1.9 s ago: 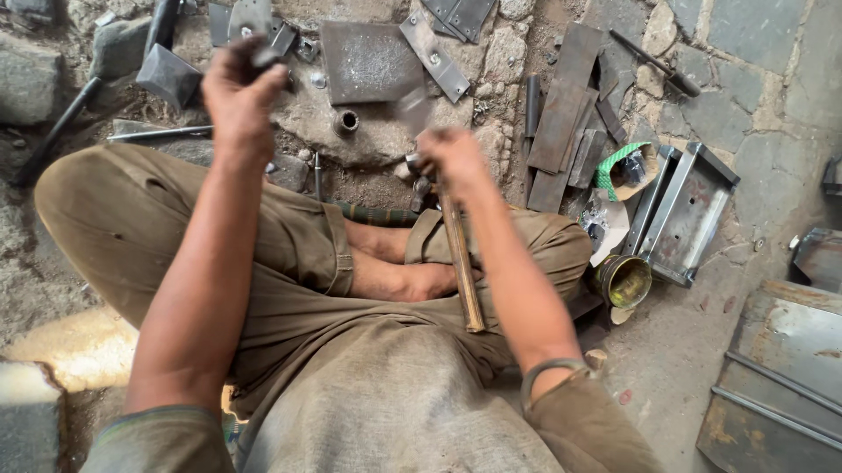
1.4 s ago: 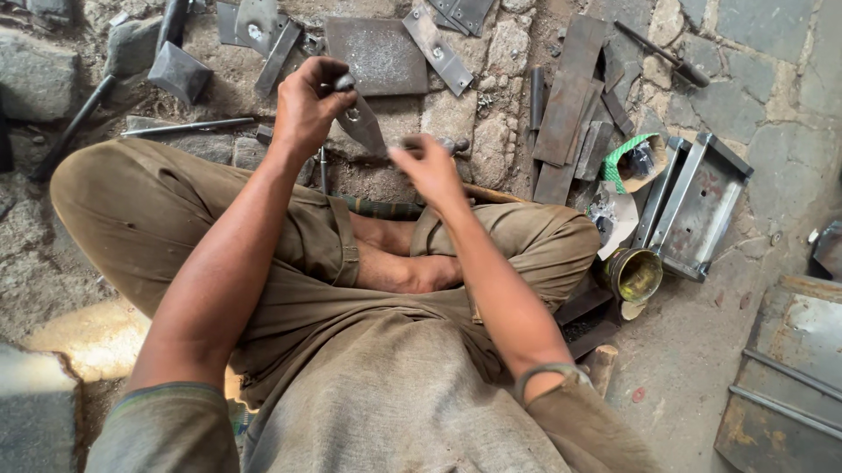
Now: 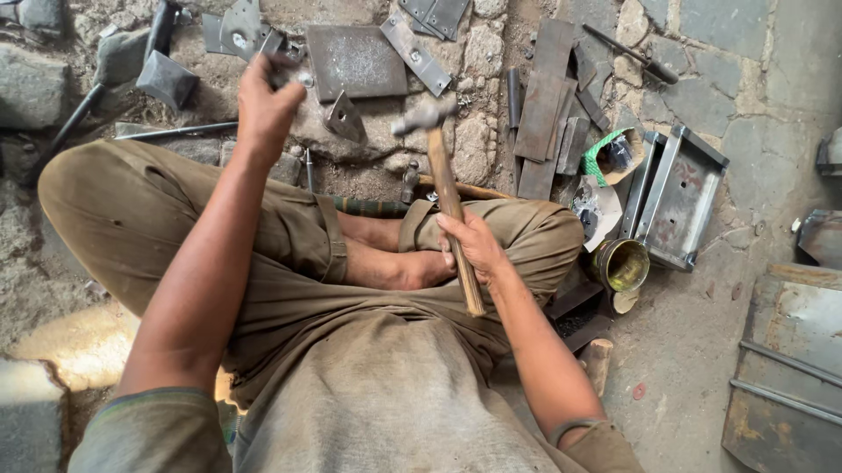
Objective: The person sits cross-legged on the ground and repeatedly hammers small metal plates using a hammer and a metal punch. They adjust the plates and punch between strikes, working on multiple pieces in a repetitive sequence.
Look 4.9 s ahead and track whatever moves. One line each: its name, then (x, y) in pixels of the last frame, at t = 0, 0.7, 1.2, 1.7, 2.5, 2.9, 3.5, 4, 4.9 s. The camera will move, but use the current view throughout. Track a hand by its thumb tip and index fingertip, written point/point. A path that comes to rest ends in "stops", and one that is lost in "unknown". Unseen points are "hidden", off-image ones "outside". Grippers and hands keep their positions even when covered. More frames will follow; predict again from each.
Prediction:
ball-peen hammer with wooden handle: (446, 197) (438, 217) (438, 217) (438, 217) (438, 217) (438, 217) (686, 267) (457, 186) (437, 189)
dark pointed metal plate: (345, 118) (269, 50) (253, 29) stops
rectangular metal plate with centre hole: (416, 55) (415, 46) (417, 38) (400, 99) (349, 103) (350, 108) (350, 108) (350, 108) (193, 15)
short metal punch: (291, 70) (276, 87) (266, 98) (290, 89) (335, 72) (341, 79) (350, 93) (281, 77) (257, 138)
hollow cylindrical metal die: (340, 110) (340, 110) (340, 110) (340, 110) hidden hidden hidden hidden (314, 149)
left hand: (307, 88)/(297, 65) (247, 70)/(237, 75) (283, 111)/(244, 101) (333, 126)/(329, 103) (343, 88)/(338, 65) (348, 93)/(344, 74) (352, 110)/(337, 47) (289, 101)/(280, 69) (200, 38)/(158, 16)
right hand: (438, 216)/(441, 222) (419, 82)/(447, 55) (421, 70)/(442, 37) (413, 124)/(416, 122) (376, 135)/(392, 114) (424, 218)/(417, 215) (589, 228)/(569, 198) (461, 203)/(448, 218) (312, 148)/(322, 132)

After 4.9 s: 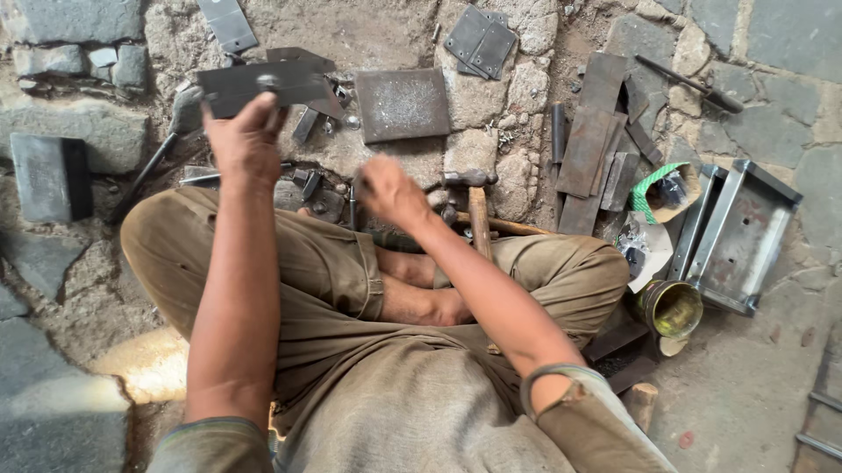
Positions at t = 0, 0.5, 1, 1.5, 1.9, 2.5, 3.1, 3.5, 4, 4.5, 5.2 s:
ball-peen hammer with wooden handle: (479, 226) (480, 248) (468, 149) (464, 265) (478, 311) (478, 311) (464, 261) (542, 122) (507, 110) (446, 125) (427, 136)
rectangular metal plate with centre hole: (261, 85) (394, 108) (401, 112) (414, 135) (441, 199) (428, 218) (382, 85) (388, 97) (390, 100) (392, 102) (387, 114)
hollow cylindrical metal die: (360, 188) (347, 220) stops
left hand: (264, 94)/(229, 75) (374, 118)/(360, 111) (380, 125)/(366, 124) (389, 141)/(385, 140) (401, 200)/(398, 199) (403, 219)/(400, 216) (363, 104)/(335, 83) (371, 120)/(348, 115) stops
right hand: (359, 185)/(368, 169) (472, 228)/(468, 229) (451, 172)/(464, 145) (450, 222)/(464, 198) (421, 216)/(428, 200) (426, 204)/(425, 206) (451, 246)/(443, 258) (515, 217)/(516, 204) (502, 178)/(491, 170) (464, 178)/(467, 190) (447, 176)/(460, 184)

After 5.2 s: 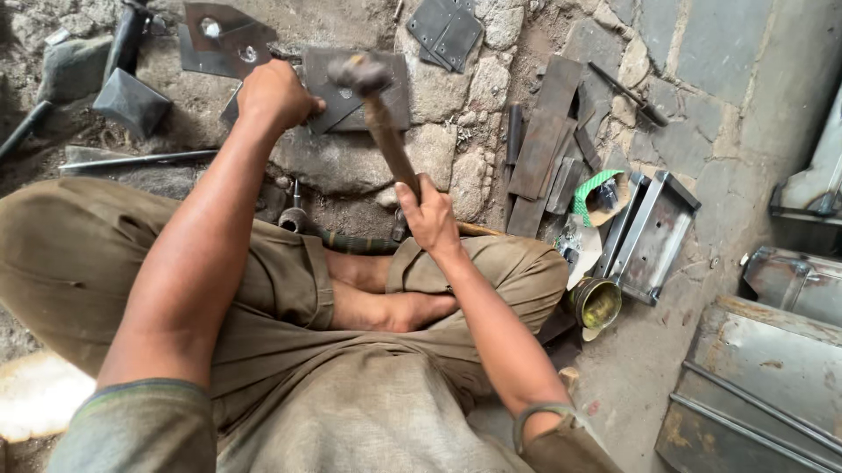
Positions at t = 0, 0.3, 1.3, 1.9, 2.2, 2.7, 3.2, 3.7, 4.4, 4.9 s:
ball-peen hammer with wooden handle: (391, 142) (394, 144) (402, 145) (452, 234) (454, 247) (455, 246) stops
dark pointed metal plate: (249, 50) (249, 50) (249, 50) (222, 32) (208, 22) outside stops
rectangular metal plate with centre hole: (339, 102) (345, 101) (355, 92) stops
shiny pointed metal plate: (209, 25) (209, 25) (209, 25) (187, 6) outside outside stops
small grey metal plate: (196, 55) (196, 55) (196, 55) (196, 55) (196, 55) (196, 55) (196, 55) (196, 55) (223, 62) (363, 25)
narrow flat metal bar: (232, 108) (232, 108) (232, 108) (232, 108) (232, 108) (246, 86) (259, 64) (260, 100) stops
left hand: (323, 105)/(287, 94) (320, 108)/(286, 96) (330, 116)/(313, 81) (262, 67)/outside (208, 35)/(172, 5) (270, 60)/(260, 53) (250, 84)/(240, 83) (256, 19)/(258, 15) (214, 87)/(181, 38) (329, 39)/outside
right hand: (405, 177)/(416, 184) (403, 181)/(417, 186) (412, 185)/(421, 195) (452, 236)/(439, 258) (449, 245)/(435, 263) (446, 243)/(430, 260) (442, 240)/(427, 256) (436, 247)/(431, 257) (434, 248)/(432, 256) (431, 251)/(428, 261)

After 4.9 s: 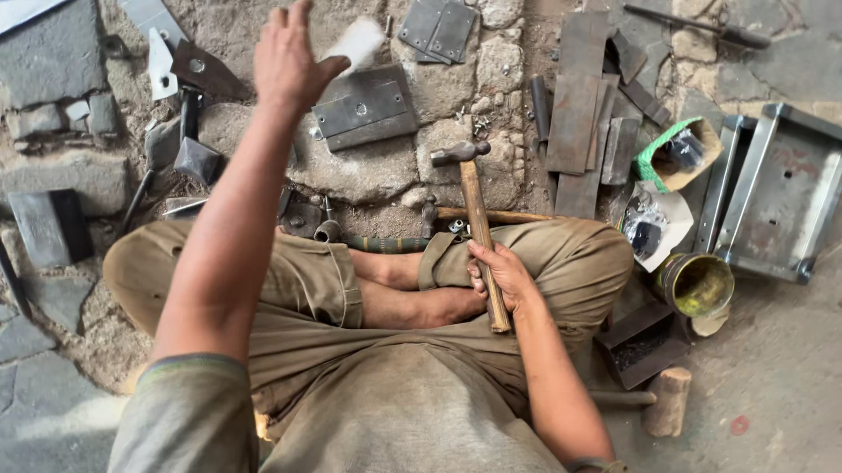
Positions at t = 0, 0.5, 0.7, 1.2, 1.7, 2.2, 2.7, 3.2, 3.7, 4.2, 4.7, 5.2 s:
ball-peen hammer with wooden handle: (479, 226) (484, 225) (485, 223) (487, 223) (468, 214) (466, 217) (466, 130) (466, 93) (443, 129) (739, 80) (703, 39) (484, 205)
pyramid-shaped metal block: (197, 160) (197, 160) (197, 160) (199, 156) (200, 153) (320, 109) (342, 110) (347, 113) (374, 105) (361, 99) (385, 91) (378, 93)
narrow flat metal bar: (288, 133) (288, 133) (288, 133) (237, 116) (239, 135) stops
left hand: (343, 67)/(302, 5) (251, 112)/(251, 104) (358, 109)/(345, 99) (263, 115)/(218, 96) (233, 168)/(187, 138) (339, 138)/(322, 89) (368, 136)/(350, 90) (371, 134)/(353, 84) (392, 130)/(375, 84) (380, 127)/(355, 87) (405, 118)/(381, 69) (400, 116)/(373, 77)
right hand: (473, 243)/(474, 254) (479, 239)/(477, 250) (480, 238)/(478, 248) (482, 237)/(479, 247) (465, 209)/(454, 218) (460, 211)/(453, 223) (476, 162)/(469, 174) (464, 129)/(463, 147) (450, 160)/(450, 138) (592, 173)/(550, 145) (612, 146)/(577, 134) (493, 205)/(486, 232)

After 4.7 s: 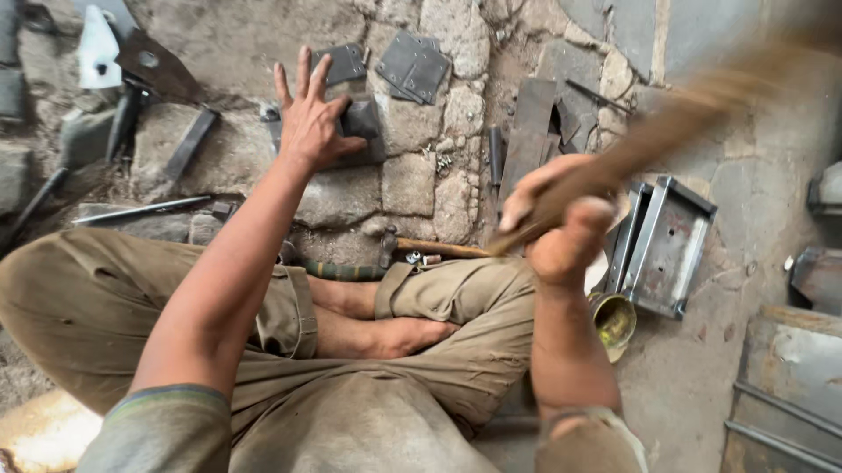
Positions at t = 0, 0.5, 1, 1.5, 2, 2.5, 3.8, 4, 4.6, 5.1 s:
ball-peen hammer with wooden handle: (645, 138) (437, 239) (429, 298) (429, 298) (434, 279) (400, 159) (445, 139) (404, 174) (447, 289) (446, 289)
rectangular metal plate with centre hole: (352, 140) (352, 140) (286, 143) (321, 127) (322, 140) (322, 140) (322, 140) (322, 140) (322, 140) (324, 150)
pyramid-shaped metal block: (355, 121) (349, 122) (198, 99) (261, 115) (311, 129) (314, 131) (356, 127) (362, 135) (356, 238) (356, 238)
long dark tapered punch: (124, 122) (124, 122) (124, 122) (124, 122) (124, 122) (124, 122) (124, 122) (124, 122) (124, 122) (114, 102)
left hand: (365, 146)/(345, 96) (361, 144)/(337, 102) (232, 125)/(191, 104) (291, 145)/(255, 111) (325, 155)/(312, 103) (328, 158)/(316, 107) (361, 153)/(348, 108) (364, 157)/(348, 109) (223, 130)/(218, 114) (140, 114)/(99, 100)
right hand: (572, 209)/(541, 193) (447, 240)/(437, 265) (329, 178)/(317, 125) (361, 141)/(357, 100) (414, 265)/(418, 265) (401, 183)/(405, 193) (450, 206)/(445, 202) (414, 211)/(428, 215) (420, 231)/(430, 204) (368, 150)/(358, 144)

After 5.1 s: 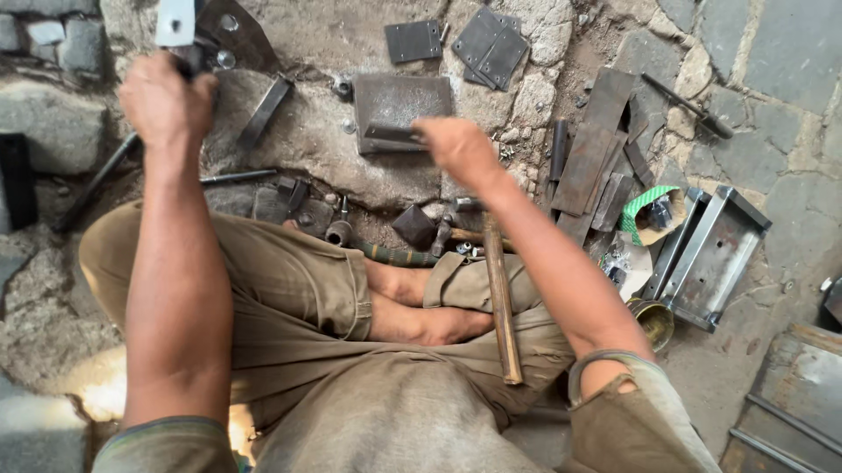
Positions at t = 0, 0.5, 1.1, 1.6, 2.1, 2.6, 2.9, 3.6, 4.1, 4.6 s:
ball-peen hammer with wooden handle: (499, 282) (499, 282) (493, 285) (542, 180) (501, 164) (501, 239) (571, 194) (522, 209) (548, 142) (524, 213)
rectangular metal plate with centre hole: (395, 133) (419, 111) stops
long dark tapered punch: (188, 62) (300, 54) (365, 72) (383, 73) (375, 82) (365, 90) (376, 91) (396, 83) (406, 80) (380, 83)
left hand: (202, 72)/(164, 54) (305, 56)/(291, 39) (360, 61)/(353, 54) (380, 82)/(378, 68) (379, 76)/(373, 71) (369, 96)/(354, 80) (376, 104)/(369, 86) (386, 65)/(377, 52) (402, 88)/(397, 75) (385, 93)/(373, 81)
right hand: (426, 131)/(416, 123) (427, 119)/(440, 74) (474, 264)/(469, 265) (521, 204)/(513, 187) (483, 166)/(478, 169) (485, 237)/(480, 243) (532, 235)/(514, 209) (508, 210)/(493, 218) (505, 150)/(489, 135) (509, 220)/(492, 228)

